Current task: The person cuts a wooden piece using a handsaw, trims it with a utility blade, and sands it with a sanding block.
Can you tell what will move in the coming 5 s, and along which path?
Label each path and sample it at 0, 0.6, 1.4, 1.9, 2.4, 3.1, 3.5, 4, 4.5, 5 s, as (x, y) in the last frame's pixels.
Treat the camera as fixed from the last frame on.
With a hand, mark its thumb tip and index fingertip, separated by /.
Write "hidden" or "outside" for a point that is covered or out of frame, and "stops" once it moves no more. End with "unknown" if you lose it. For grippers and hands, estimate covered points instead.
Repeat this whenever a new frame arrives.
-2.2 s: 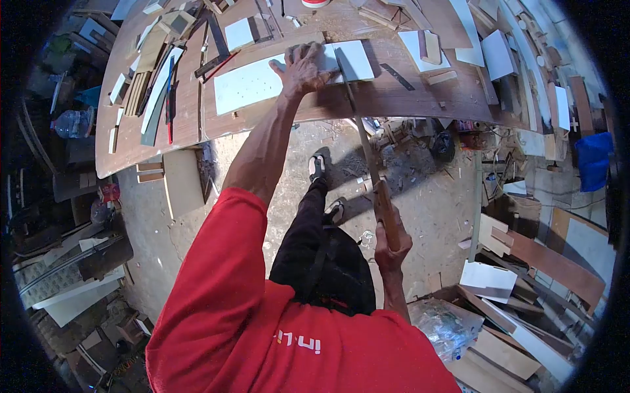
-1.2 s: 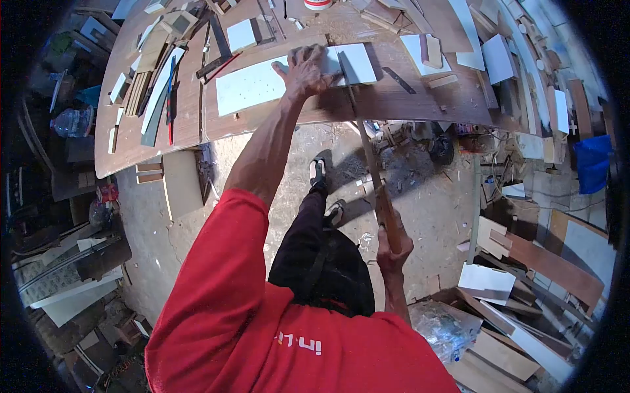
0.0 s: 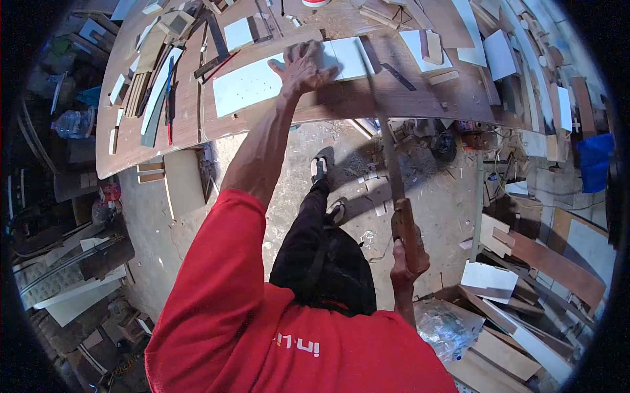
handsaw with wooden handle: (395, 177) (382, 174) (381, 171) (377, 176) (376, 174) (375, 169) (373, 160) (378, 184) (418, 183) (441, 172)
long white laminated board: (275, 77) (275, 77) (275, 77) (273, 76) (274, 76) (273, 76) (274, 76) (275, 76) (271, 75) (260, 64)
left hand: (336, 72)/(319, 44) (336, 72)/(317, 44) (340, 74)/(317, 43) (335, 73)/(317, 45) (339, 73)/(317, 45) (336, 73)/(317, 45) (336, 75)/(318, 45) (335, 73)/(318, 44) (316, 91)/(316, 42) (313, 83)/(320, 38)
right hand: (399, 242)/(409, 223) (394, 237)/(404, 218) (393, 236)/(401, 215) (387, 235)/(395, 215) (384, 233)/(390, 213) (384, 229)/(390, 211) (381, 223)/(386, 204) (390, 253)/(397, 234) (410, 257)/(422, 240) (423, 252)/(436, 237)

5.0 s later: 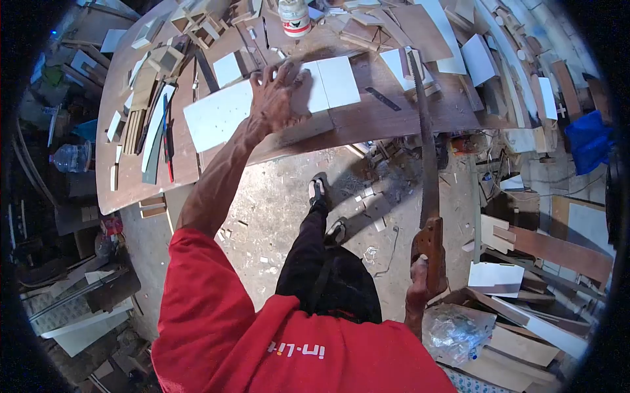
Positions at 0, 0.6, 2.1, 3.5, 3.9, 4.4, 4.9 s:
handsaw with wooden handle: (430, 187) (397, 189) (360, 191) (348, 160) (348, 154) (361, 178) (358, 173)
long white laminated board: (252, 103) (257, 111) hidden (262, 114) stops
left hand: (303, 117)/(305, 73) (302, 129)/(308, 88) unknown
right hand: (421, 263)/(432, 248) (400, 246)/(408, 233) (373, 246)/(382, 230) (358, 208)/(368, 188) (359, 206)/(370, 184) (373, 231)/(379, 213) (372, 223)/(379, 202)

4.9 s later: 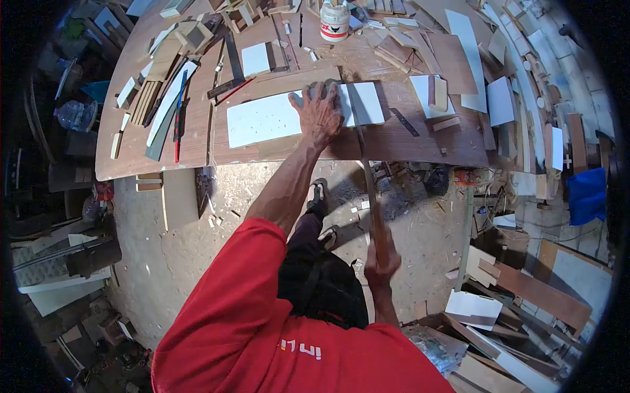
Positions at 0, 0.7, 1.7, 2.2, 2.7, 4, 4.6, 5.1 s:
handsaw with wooden handle: (371, 192) (372, 194) (364, 155) (375, 205) (366, 168) (370, 185) (372, 195) (369, 186)
right hand: (375, 242)/(386, 223) (375, 248)/(384, 229) (376, 216)/(380, 196) (379, 257)/(390, 236) (372, 228)/(378, 209) (380, 241)/(388, 222) (376, 257)/(386, 237) (374, 247)/(384, 223)

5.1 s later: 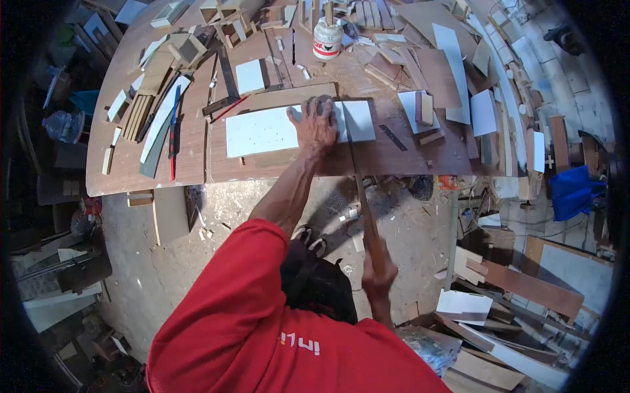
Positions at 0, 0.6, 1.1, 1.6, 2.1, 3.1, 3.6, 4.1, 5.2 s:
handsaw with wooden handle: (364, 201) (360, 178) (369, 205) (360, 177) (364, 220) (434, 135) (426, 101) (426, 109) (426, 109)
small white-faced wood piece: hidden hidden hidden hidden (361, 118) (379, 104) (363, 80) (346, 100) (317, 133)
left hand: (332, 123)/(328, 100) (332, 116)/(329, 98) (329, 122)/(329, 97) (330, 114)/(329, 95) (331, 118)/(329, 96) (379, 127)/(377, 79) (343, 63)/(364, 72) (329, 80)/(350, 101) (303, 124)/(302, 117)
right hand: (371, 257)/(379, 235) (364, 227)/(367, 217) (374, 251)/(381, 233) (368, 229)/(371, 217) (368, 270)/(377, 254) (434, 162)/(450, 148) (415, 146)/(428, 131) (361, 95)/(353, 97) (391, 147)/(398, 138)

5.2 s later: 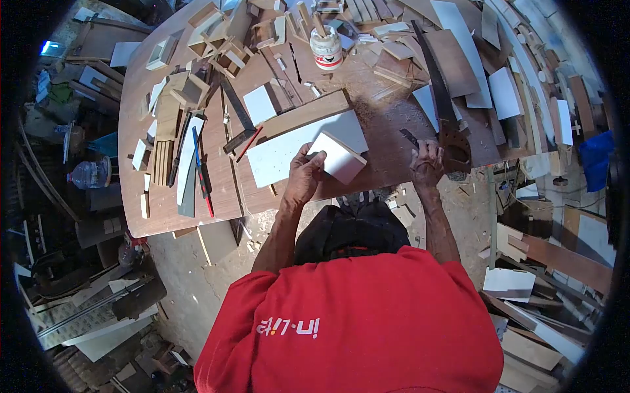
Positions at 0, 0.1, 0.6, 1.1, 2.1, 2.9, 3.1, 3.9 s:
small white-faced wood piece: (338, 158) (337, 163) (328, 140) (342, 149) (354, 162) (351, 170) stops
dark flat utility blade: (411, 139) (411, 139) (411, 140) (410, 155) (375, 158) (374, 156) (377, 156) (379, 154)
left hand: (321, 154)/(319, 145) (322, 158)/(319, 149) (317, 137)/(314, 131) (335, 152)/(331, 140) (348, 161)/(346, 149) (342, 164)/(345, 157) stops
right hand: (415, 152)/(420, 141) (416, 150)/(421, 142) (418, 150)/(423, 141) (418, 170)/(421, 163) (378, 172)/(381, 161) (369, 183)/(372, 164) (371, 184)/(374, 167) (375, 185)/(379, 162)

